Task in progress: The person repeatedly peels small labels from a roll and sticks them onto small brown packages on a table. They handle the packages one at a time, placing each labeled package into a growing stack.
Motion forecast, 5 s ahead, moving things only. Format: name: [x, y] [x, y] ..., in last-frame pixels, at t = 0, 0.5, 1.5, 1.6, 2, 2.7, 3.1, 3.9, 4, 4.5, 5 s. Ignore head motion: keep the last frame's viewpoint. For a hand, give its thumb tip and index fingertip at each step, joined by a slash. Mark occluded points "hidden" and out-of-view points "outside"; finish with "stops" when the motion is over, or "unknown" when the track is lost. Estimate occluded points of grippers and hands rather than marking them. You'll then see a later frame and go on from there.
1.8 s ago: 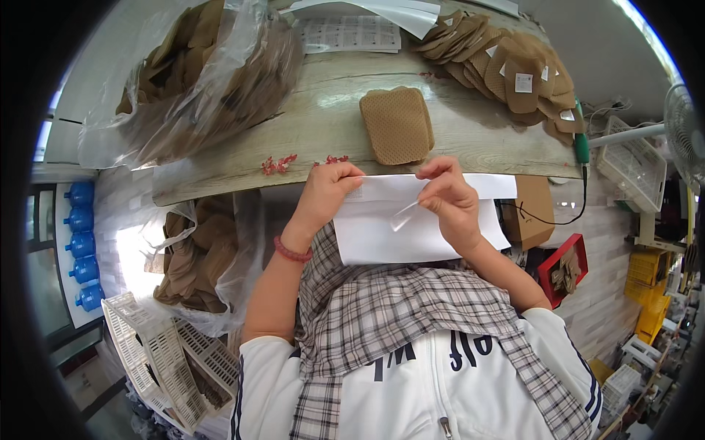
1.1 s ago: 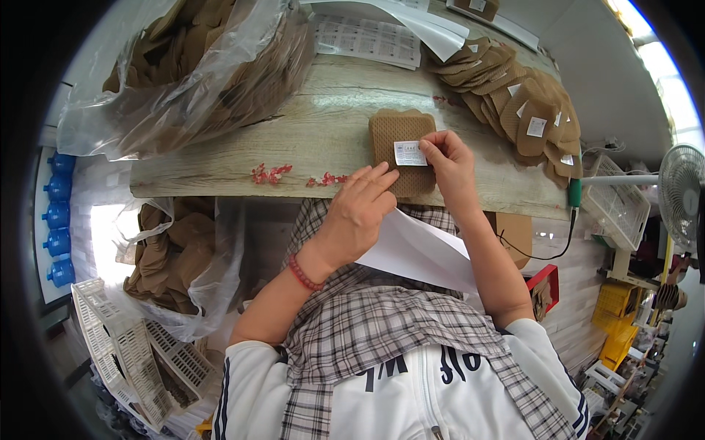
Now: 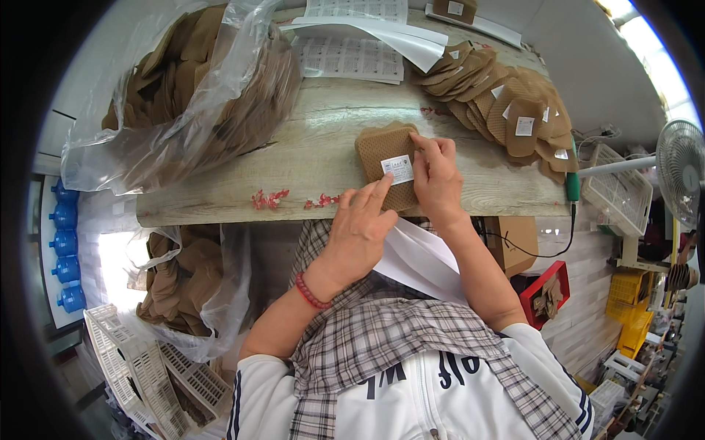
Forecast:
white backing sheet: [419, 257] [421, 259] [407, 271] [406, 273] [411, 276] [417, 273] stops
brown mesh pad: [391, 167] [390, 165] [474, 186] stops
small white label: [397, 169] [395, 165] [474, 187] stops
small white label: hidden hidden [363, 235] [362, 243] [364, 246] [405, 205] [397, 171] [396, 173] [395, 174] [392, 177] [394, 171]
left hand: [381, 223]/[383, 223] [385, 218]/[383, 217] [361, 234]/[363, 226] [356, 235]/[360, 229] [350, 229]/[358, 236] [364, 241]/[363, 238] [370, 231]/[375, 229] [373, 230]/[375, 231] [372, 228]/[375, 229] [373, 229]/[375, 228] [376, 222]/[373, 222]
right hand: [416, 155]/[416, 136] [413, 147]/[417, 146] [386, 233]/[384, 223] [384, 236]/[383, 230] [378, 249]/[380, 248] [426, 199]/[425, 197] [409, 161]/[411, 162] [409, 165]/[412, 164] [409, 165]/[412, 163] [405, 169]/[410, 160] [410, 161]/[413, 149]

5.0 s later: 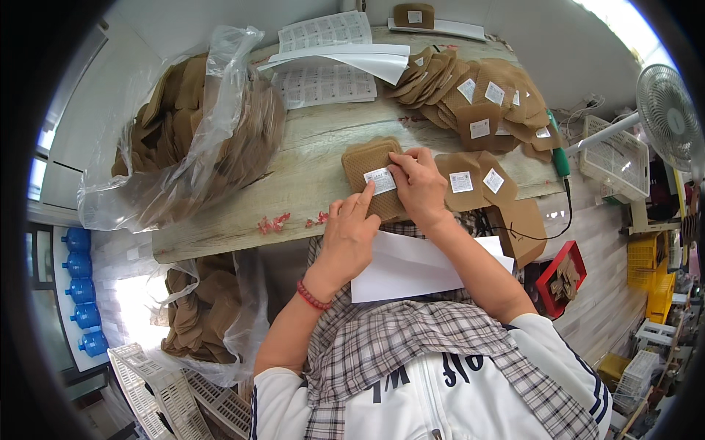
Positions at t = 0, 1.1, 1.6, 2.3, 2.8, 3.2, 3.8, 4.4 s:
white backing sheet: [416, 266] [414, 253] [414, 258] [412, 260] [416, 262] [420, 262] [402, 268] [399, 284]
brown mesh pad: [460, 180] [460, 180] [462, 187] [473, 129] [451, 170] [451, 185] [514, 80] [508, 80]
brown mesh pad: [377, 180] [473, 167] [473, 168] [485, 123] [464, 156] [461, 176] [535, 81] [530, 84]
small white label: [460, 181] [460, 181] [461, 188] [473, 126] [451, 170] [451, 187] [514, 79] [509, 78]
small white label: [380, 180] [474, 168] [475, 166] [489, 121] [466, 153] [462, 172] [541, 80] [535, 83]
left hand: [371, 229]/[368, 230] [361, 250]/[361, 250] [360, 264]/[360, 262] [358, 269]/[357, 268] [362, 271]/[361, 269] [366, 274]/[365, 272] [333, 281]/[340, 278] [373, 332]/[383, 324]
right hand: [394, 168]/[394, 157] [482, 153]/[494, 140] [464, 178]/[475, 165] [476, 124]/[483, 108] [456, 166]/[461, 144] [456, 183]/[461, 165] [525, 80]/[526, 70] [430, 326]/[411, 271]

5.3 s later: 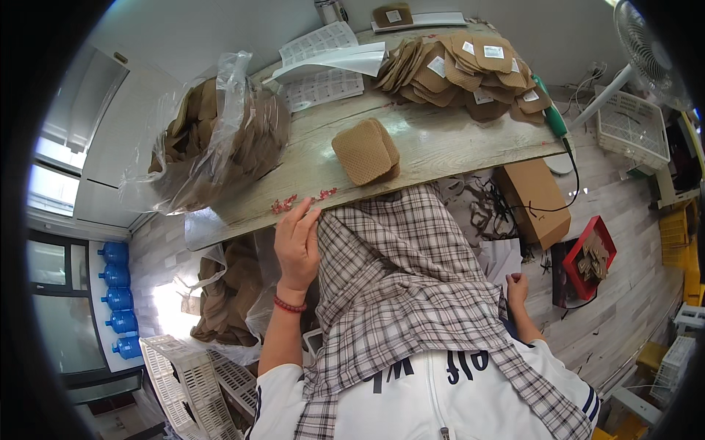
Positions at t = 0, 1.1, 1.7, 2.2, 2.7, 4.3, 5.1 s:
curled sheet of labels: [331, 63] outside [373, 282] [380, 277] [376, 275] [378, 268] [362, 263]
left hand: [314, 222]/[317, 209] [296, 196]/[299, 186] [284, 275]/[304, 264] [322, 272]/[317, 240] [347, 230]/[342, 234] [337, 271]/[318, 235] [281, 249]/[272, 232]
right hand: [506, 276]/[513, 275] outside [427, 299]/[409, 292] [407, 289]/[401, 268] [407, 271]/[389, 254] [426, 244]/[421, 200] [420, 193]/[411, 175]

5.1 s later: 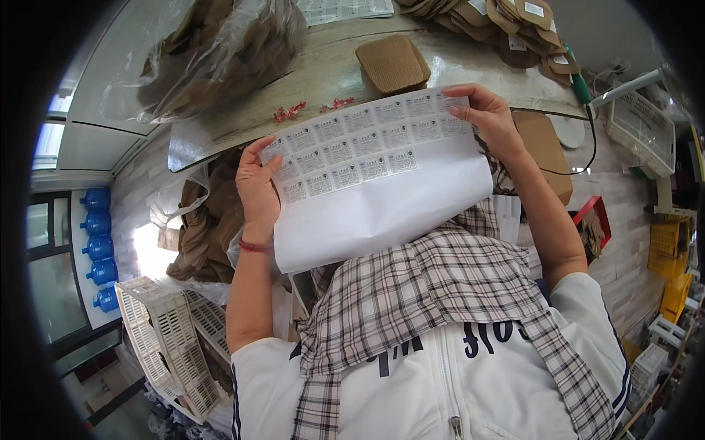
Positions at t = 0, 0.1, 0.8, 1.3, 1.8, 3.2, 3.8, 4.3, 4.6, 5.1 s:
curled sheet of labels: [377, 179] [376, 173] [372, 170] [369, 168] [367, 185] [381, 185] [362, 190] [372, 178] [417, 187] [512, 166]
thin white paper strip: hidden hidden hidden hidden hidden [391, 123] [348, 118] [200, 191] [183, 235] [131, 248]
left hand: [280, 159]/[272, 138] [277, 155]/[270, 134] [257, 159]/[246, 134] [252, 157]/[248, 143] [263, 169]/[264, 163] [370, 122]/[373, 129] [278, 99]/[287, 100] [134, 194]/[146, 186] [124, 243]/[128, 240] [124, 254]/[128, 249]
right hand: [452, 112]/[444, 92] [452, 102]/[446, 83] [458, 95]/[452, 74] [456, 101]/[451, 76] [435, 122]/[435, 107] [410, 139]/[409, 131] [423, 162]/[406, 150] [448, 165]/[443, 158] [488, 159]/[486, 155] [567, 180]/[565, 177]

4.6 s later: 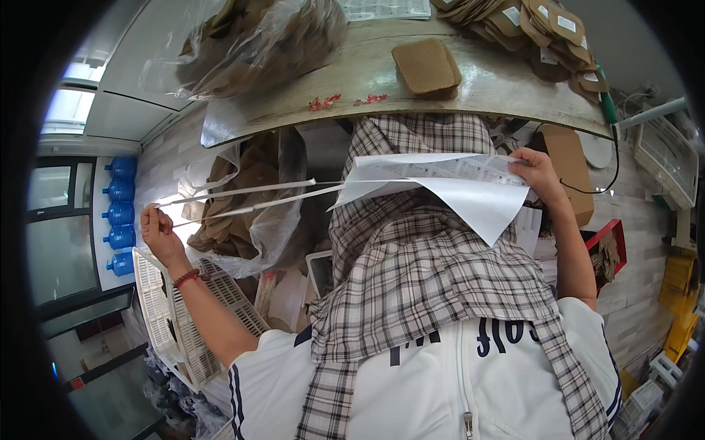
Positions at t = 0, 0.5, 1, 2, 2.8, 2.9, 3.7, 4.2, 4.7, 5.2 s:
curled sheet of labels: [441, 187] [536, 179] [538, 170] [525, 149] [473, 166] [449, 174] [461, 182] stops
thin white paper strip: [209, 207] [156, 214] [353, 159] [362, 202] [341, 197] [317, 198] [515, 101] [593, 141] [477, 129] hidden
left hand: [150, 209]/[154, 206] [149, 218]/[153, 214] [315, 93]/[334, 99] [359, 208]/[352, 205] [324, 177]/[330, 190] [298, 180]/[305, 185] [451, 59]/[487, 77] [503, 128]/[528, 138] [467, 71]/[509, 69] [477, 109]/[511, 103]
right hand: [512, 168]/[510, 164] [587, 199]/[586, 196] [577, 205]/[575, 200] [565, 194]/[563, 192] [530, 201]/[530, 196] [515, 194]/[514, 187] [529, 119]/[535, 102] [622, 116]/[589, 135] [474, 109]/[508, 78] [490, 177]/[511, 102]

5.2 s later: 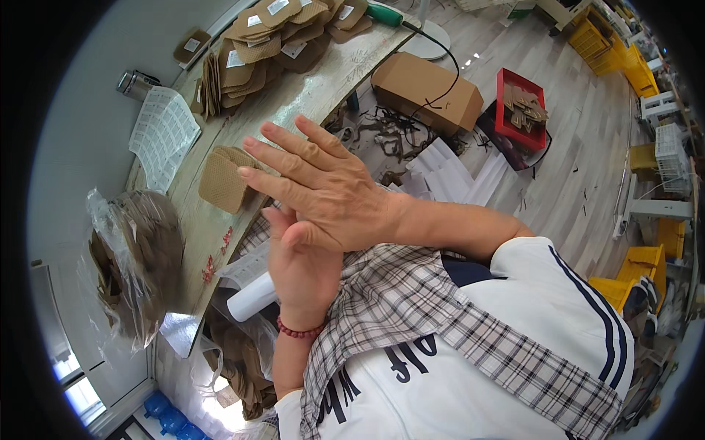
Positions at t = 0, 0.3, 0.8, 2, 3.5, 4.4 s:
curled sheet of labels: [251, 284] [251, 284] [295, 260] [277, 277] [272, 260] [239, 275]
small white label: hidden hidden hidden hidden [268, 217] [225, 171]
left hand: [235, 239]/[263, 174] [216, 242]/[253, 175] [284, 277]/[275, 262] [248, 229]/[247, 226] [259, 231]/[262, 230] [249, 223]/[250, 222]
right hand: [290, 274]/[244, 200] [360, 221]/[343, 211] [422, 151]/[418, 144] [323, 236]/[324, 225] [275, 204]/[268, 202] [222, 157]/[224, 156]

